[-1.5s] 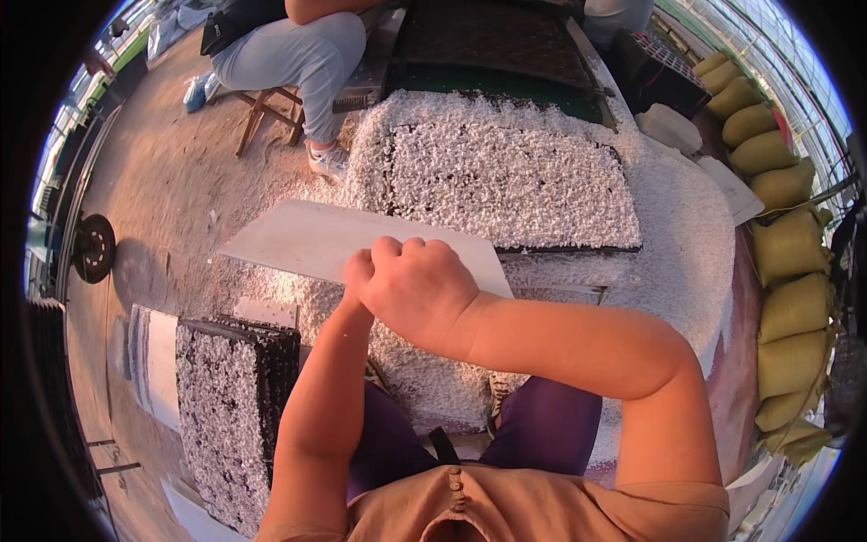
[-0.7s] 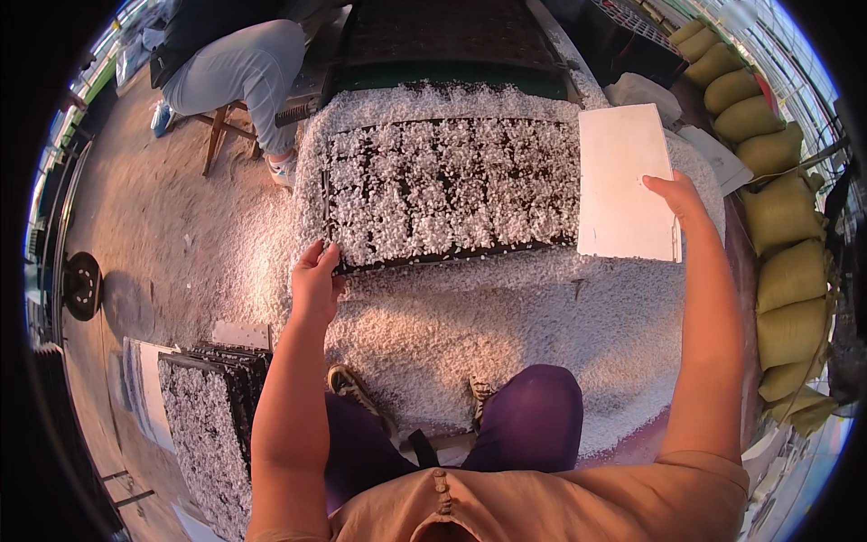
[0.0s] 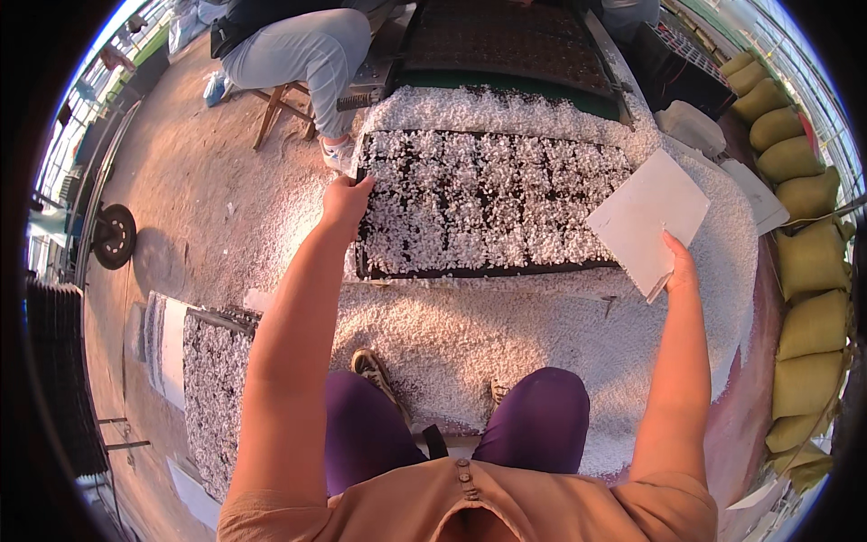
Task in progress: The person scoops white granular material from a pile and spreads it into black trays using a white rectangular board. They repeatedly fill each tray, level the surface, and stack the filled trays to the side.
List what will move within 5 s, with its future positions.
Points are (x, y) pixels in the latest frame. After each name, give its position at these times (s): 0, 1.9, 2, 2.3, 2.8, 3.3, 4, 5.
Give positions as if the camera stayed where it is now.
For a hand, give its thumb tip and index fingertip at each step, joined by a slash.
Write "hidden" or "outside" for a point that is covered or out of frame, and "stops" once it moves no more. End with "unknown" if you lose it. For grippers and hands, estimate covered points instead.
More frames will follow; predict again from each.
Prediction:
white rectangular board: (649, 221) (601, 230) (595, 223) (573, 214) (567, 211) (561, 218) (594, 227) (623, 405)
black seedling tray: (490, 203) (224, 457) (223, 449) (202, 378) stops
left hand: (370, 179)/(365, 192) (220, 506)/(230, 488) (219, 504)/(232, 484) (201, 507)/(215, 498) (196, 344)/(201, 317) (302, 268)/(325, 260) (293, 316)/(317, 303) (469, 115)/(472, 127)
right hand: (666, 234)/(655, 230) (652, 254)/(656, 238) (644, 248)/(649, 235) (593, 211)/(601, 211) (592, 222)/(593, 219) (589, 236)/(585, 230) (619, 243)/(613, 241) (628, 415)/(610, 421)

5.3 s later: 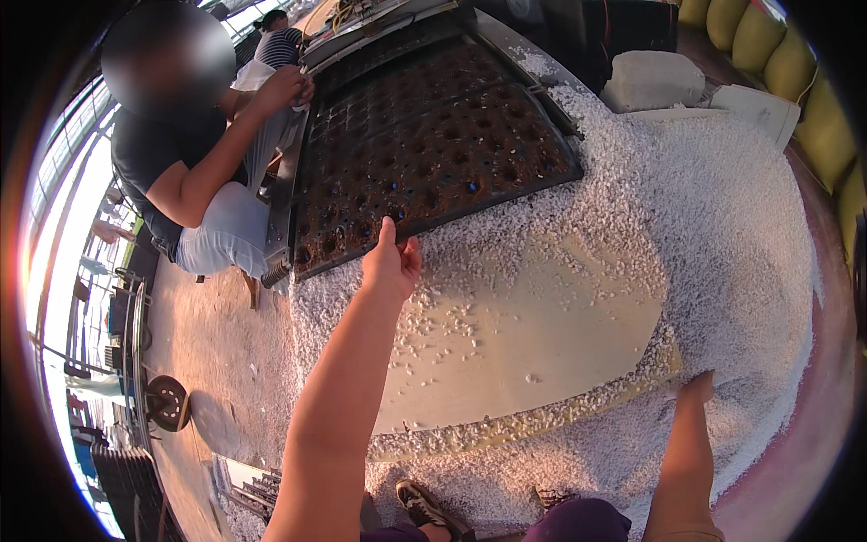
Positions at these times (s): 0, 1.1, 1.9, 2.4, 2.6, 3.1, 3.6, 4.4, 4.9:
white rectangular board: (704, 423) (681, 202) (466, 217) (284, 448) (288, 371) (547, 290) (695, 236) (333, 424) (274, 483)
black seedling tray: (431, 173) (381, 385) (337, 413) (266, 482) (266, 482) (283, 459) (414, 358) outside outside
left hand: (385, 220)/(400, 236) (363, 409)/(364, 395) (343, 402)/(347, 389) (334, 415)/(331, 401) (329, 407)/(334, 394) (351, 402)/(346, 386) (330, 334)/(340, 330) outside outside
right hand: (715, 364)/(702, 369) (733, 210)/(739, 193) (542, 299)/(541, 274) (301, 472)/(288, 457) (318, 408)/(321, 382) (570, 295)/(582, 272) (725, 251)/(715, 247) (349, 447)/(362, 406) (276, 481)/(284, 469)

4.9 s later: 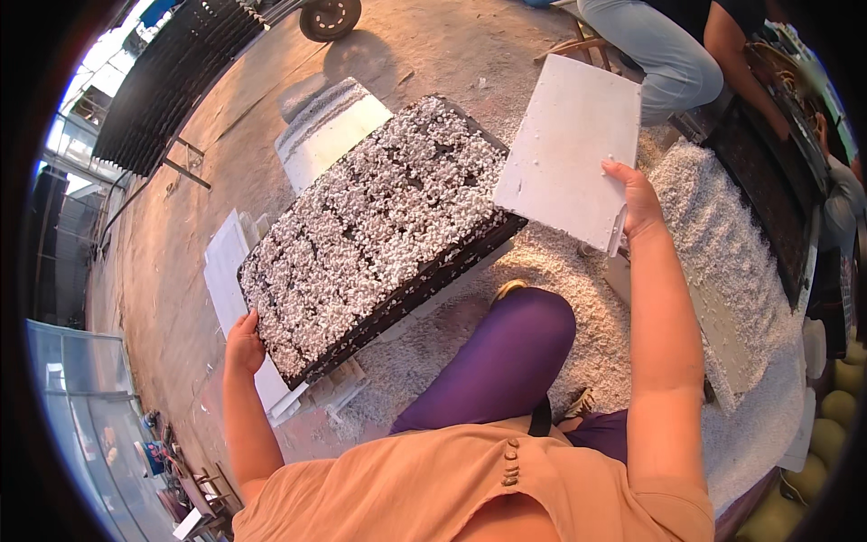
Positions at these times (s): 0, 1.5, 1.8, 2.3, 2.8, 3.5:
white rectangular board: (570, 152) (680, 453) (576, 490) hidden hidden (785, 394)
black seedling tray: (377, 233) (444, 146) stops
black seedling tray: (765, 190) (765, 190) (765, 190) (774, 193) (772, 220) (761, 269)
left hand: (255, 310)/(262, 304) (404, 89)/(398, 58) (710, 181)/(705, 175) (752, 175)/(748, 185) (740, 213)/(734, 221) (717, 266)/(711, 261)
right hand: (604, 160)/(593, 159) (673, 473)/(662, 473) (569, 496)/(546, 499) (656, 461)/(650, 451) (656, 459)/(650, 453) (789, 421)/(790, 421)

